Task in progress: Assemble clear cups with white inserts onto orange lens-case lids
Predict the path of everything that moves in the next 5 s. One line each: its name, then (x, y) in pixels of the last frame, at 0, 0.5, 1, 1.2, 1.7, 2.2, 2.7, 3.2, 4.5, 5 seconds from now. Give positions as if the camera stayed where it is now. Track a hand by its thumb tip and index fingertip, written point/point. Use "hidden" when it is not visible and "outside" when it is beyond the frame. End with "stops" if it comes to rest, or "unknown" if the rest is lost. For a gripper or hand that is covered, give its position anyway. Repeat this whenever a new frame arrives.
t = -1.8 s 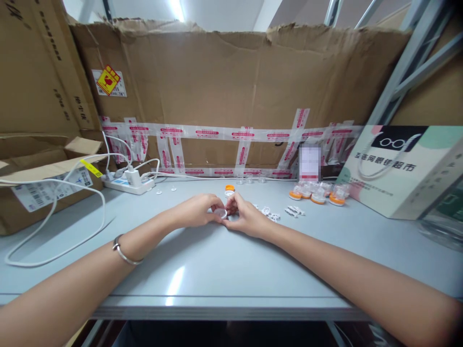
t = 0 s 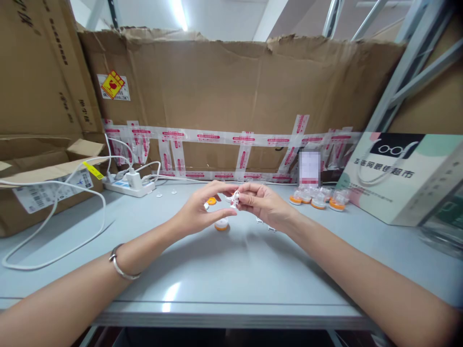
white lens-holder stem insert: (234, 200) (228, 195) (225, 194) (226, 194) (227, 203) (238, 194) (233, 203) stops
white lens basket clip: (266, 216) (266, 216) (266, 213) (266, 211) (234, 199) (240, 191) (235, 204) stops
left hand: (235, 213)/(239, 187) (230, 204)/(230, 189) (226, 204)/(225, 190) (226, 206)/(228, 191) (230, 213)/(235, 196) (230, 212)/(236, 193) (232, 218)/(239, 202) (231, 214)/(239, 203) stops
right hand: (240, 195)/(239, 194) (246, 197)/(248, 197) (269, 217)/(270, 216) (267, 210)/(269, 208) (236, 197)/(234, 195) (240, 191)/(236, 188) (236, 199)/(233, 198) (236, 202)/(233, 202) stops

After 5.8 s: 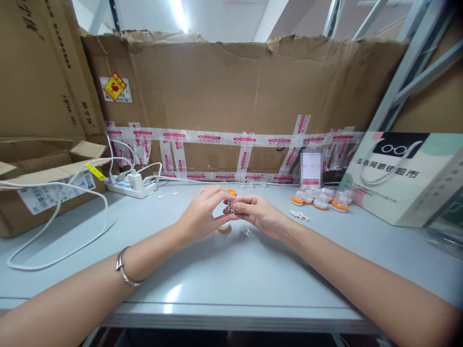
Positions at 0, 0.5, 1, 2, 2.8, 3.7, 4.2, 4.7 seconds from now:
white lens basket clip: (247, 231) (247, 231) (247, 231) (234, 208) (230, 204) stops
left hand: (236, 215)/(236, 203) (239, 217)/(240, 199) (235, 213)/(239, 193) (228, 218)/(235, 200) (234, 212)/(235, 201) (235, 213)/(238, 202) (237, 213)/(238, 201) (226, 205)/(223, 204)
right hand: (232, 204)/(226, 205) (234, 203)/(230, 210) (240, 204)/(240, 210) (230, 205)/(230, 207) stops

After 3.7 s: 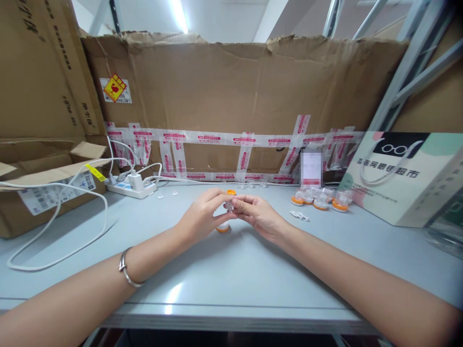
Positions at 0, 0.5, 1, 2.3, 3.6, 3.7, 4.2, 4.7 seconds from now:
orange lens-case lid with white collar: (224, 227) (224, 227) (224, 227) (222, 227) (219, 222) (218, 220) (223, 206) (224, 205)
white lens-holder stem insert: (229, 205) (229, 206) (231, 204) (220, 220) (221, 216) (220, 213) (226, 196) (226, 195)
clear plastic cup: hidden hidden hidden hidden (260, 181) (258, 177) (231, 178) (228, 186)
left hand: (235, 214)/(237, 202) (236, 214)/(237, 202) (225, 205)/(223, 205) (226, 234)/(221, 227) (227, 230)/(217, 225) (226, 227)/(218, 224) (232, 211)/(235, 211) (233, 209)/(233, 209)
right hand: (232, 201)/(228, 202) (230, 202)/(228, 204) (229, 208)/(228, 204) (222, 221)/(220, 219) (259, 183)/(259, 178) (257, 178)/(258, 174) (235, 180)/(234, 173) (231, 192)/(226, 183)

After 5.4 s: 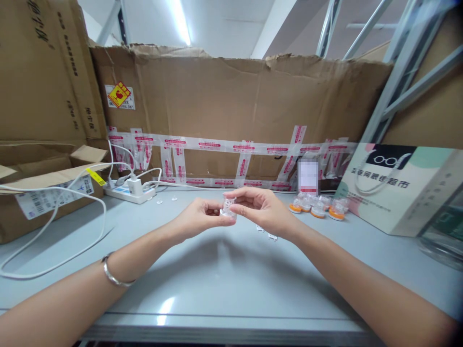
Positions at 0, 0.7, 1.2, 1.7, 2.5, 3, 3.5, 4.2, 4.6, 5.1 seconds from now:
orange lens-case lid with white collar: (228, 214) (229, 210) (230, 213) (230, 214) (225, 204) (225, 206) (225, 208) (223, 198) stops
white lens-holder stem insert: (228, 205) (228, 202) (229, 201) (231, 201) (228, 194) (229, 197) (228, 199) (218, 189) stops
clear plastic cup: (229, 202) (229, 199) (232, 201) (231, 199) (228, 193) (230, 195) (229, 197) (218, 187) stops
left hand: (234, 220)/(233, 222) (238, 215)/(233, 220) (236, 217)/(237, 220) (233, 213)/(237, 217) (232, 207)/(233, 206) (234, 209)/(229, 209) (235, 212)/(226, 199) (228, 201)/(227, 193) stops
right hand: (230, 208)/(224, 198) (231, 201)/(232, 199) (230, 201)/(232, 197) (234, 216)/(228, 188) (237, 204)/(228, 184) (235, 199)/(237, 194) (233, 199)/(231, 192) (229, 200)/(229, 197) (232, 199)/(225, 197) (230, 203)/(226, 199)

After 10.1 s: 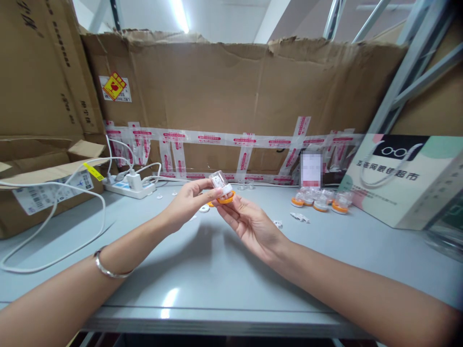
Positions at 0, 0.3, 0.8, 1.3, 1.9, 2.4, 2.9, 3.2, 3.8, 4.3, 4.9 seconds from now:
left hand: (223, 191)/(230, 187) (216, 185)/(224, 182) (216, 188)/(221, 181) (218, 190)/(229, 185) (220, 192)/(231, 185) (221, 194)/(230, 186) (221, 193)/(229, 185) (220, 193)/(230, 186) (220, 192)/(230, 186) (220, 195)/(229, 185) (223, 197)/(229, 185)

